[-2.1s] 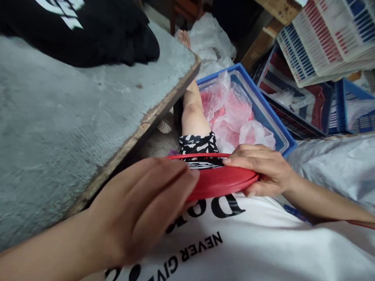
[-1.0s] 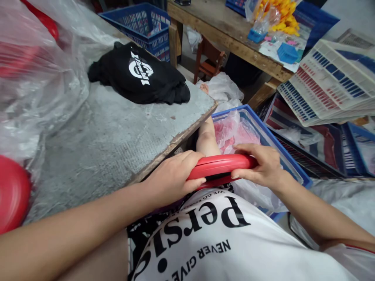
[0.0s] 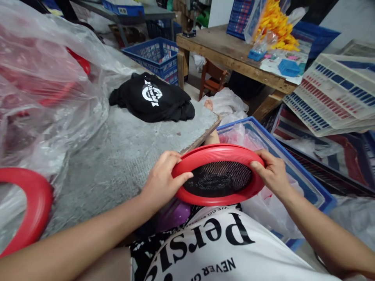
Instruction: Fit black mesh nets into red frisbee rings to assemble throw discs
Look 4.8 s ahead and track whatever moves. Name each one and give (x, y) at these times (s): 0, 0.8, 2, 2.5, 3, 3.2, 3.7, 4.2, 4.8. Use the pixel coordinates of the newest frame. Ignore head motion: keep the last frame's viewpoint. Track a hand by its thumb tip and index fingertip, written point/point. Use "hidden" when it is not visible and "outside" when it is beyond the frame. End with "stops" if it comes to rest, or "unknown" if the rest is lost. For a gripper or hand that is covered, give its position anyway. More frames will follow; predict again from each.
red ring with black mesh net: (218, 176) (216, 182) (210, 190) (216, 188) (215, 185) (217, 184) (224, 188) (211, 181) (199, 182)
red plastic ring half: (218, 171) (216, 177) (210, 185) (215, 184) (215, 180) (216, 179) (223, 184) (210, 178) (198, 177)
left hand: (189, 171)/(182, 167) (188, 179)/(179, 165) (197, 186)/(196, 170) (197, 189)/(199, 174) (205, 192)/(202, 182) (205, 190)/(202, 181) (210, 200)/(212, 190) (196, 181)/(193, 177) (205, 190)/(197, 188)
right hand: (248, 161)/(249, 161) (247, 167)/(248, 169) (233, 177)/(233, 170) (235, 180)/(236, 173) (234, 191)/(237, 177) (238, 187)/(235, 172) (247, 192)/(242, 178) (253, 165)/(248, 165) (222, 177)/(216, 161)

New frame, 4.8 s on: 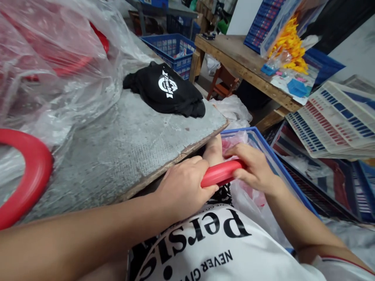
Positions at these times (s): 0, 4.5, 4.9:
red ring with black mesh net: (210, 176) (199, 152) (221, 162)
red plastic ring half: (209, 172) (199, 152) (221, 162)
left hand: (214, 185)/(206, 182) (190, 143)/(175, 143) (204, 165)/(193, 161)
right hand: (237, 173)/(228, 159) (248, 125)/(232, 133) (262, 127)/(240, 135)

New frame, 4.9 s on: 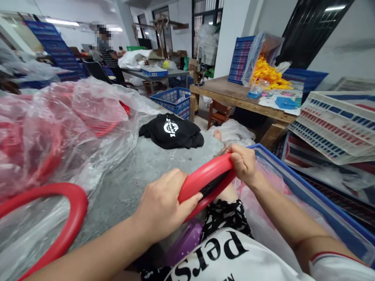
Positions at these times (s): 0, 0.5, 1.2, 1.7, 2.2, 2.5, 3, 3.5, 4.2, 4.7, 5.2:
red ring with black mesh net: (210, 184) (209, 173) (211, 175) (216, 190) (208, 184) (203, 184) (185, 167) (156, 170) (168, 129) (183, 119) (200, 113)
red plastic ring half: (210, 184) (209, 173) (210, 172) (212, 184) (206, 180) (202, 181) (185, 169) (157, 179) (152, 180) (164, 196) (162, 185)
left hand: (196, 188)/(189, 186) (190, 183)/(185, 179) (193, 192)/(189, 190) (196, 203)/(193, 203) (204, 196)/(202, 179) (202, 195)/(200, 181) (152, 146)/(163, 150) (112, 162)/(130, 162) (112, 182)/(114, 168) (125, 188)/(133, 166) (131, 198)/(125, 198)
right hand: (231, 152)/(226, 159) (250, 140)/(242, 153) (259, 133)/(239, 142) (255, 146)/(241, 157) (247, 151)/(229, 155) (237, 143)/(227, 155) (202, 146)/(201, 130) (178, 191)/(171, 174) (193, 128)/(192, 129) (211, 119)/(210, 120) (231, 119)/(227, 118)

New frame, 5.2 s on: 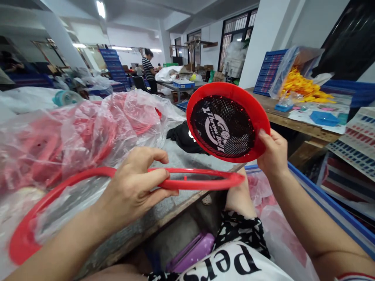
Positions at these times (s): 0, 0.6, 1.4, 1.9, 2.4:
red ring with black mesh net: (227, 123) (264, 174) (240, 230) (235, 220) (233, 226)
red plastic ring half: (193, 179) (252, 270) (279, 272) (252, 251) (242, 260)
left hand: (171, 184)/(166, 183) outside outside outside/(235, 277) outside
right hand: (258, 130)/(254, 129) (306, 190)/(300, 180) (264, 224)/(259, 221) (265, 219)/(262, 214) (280, 215)/(260, 216)

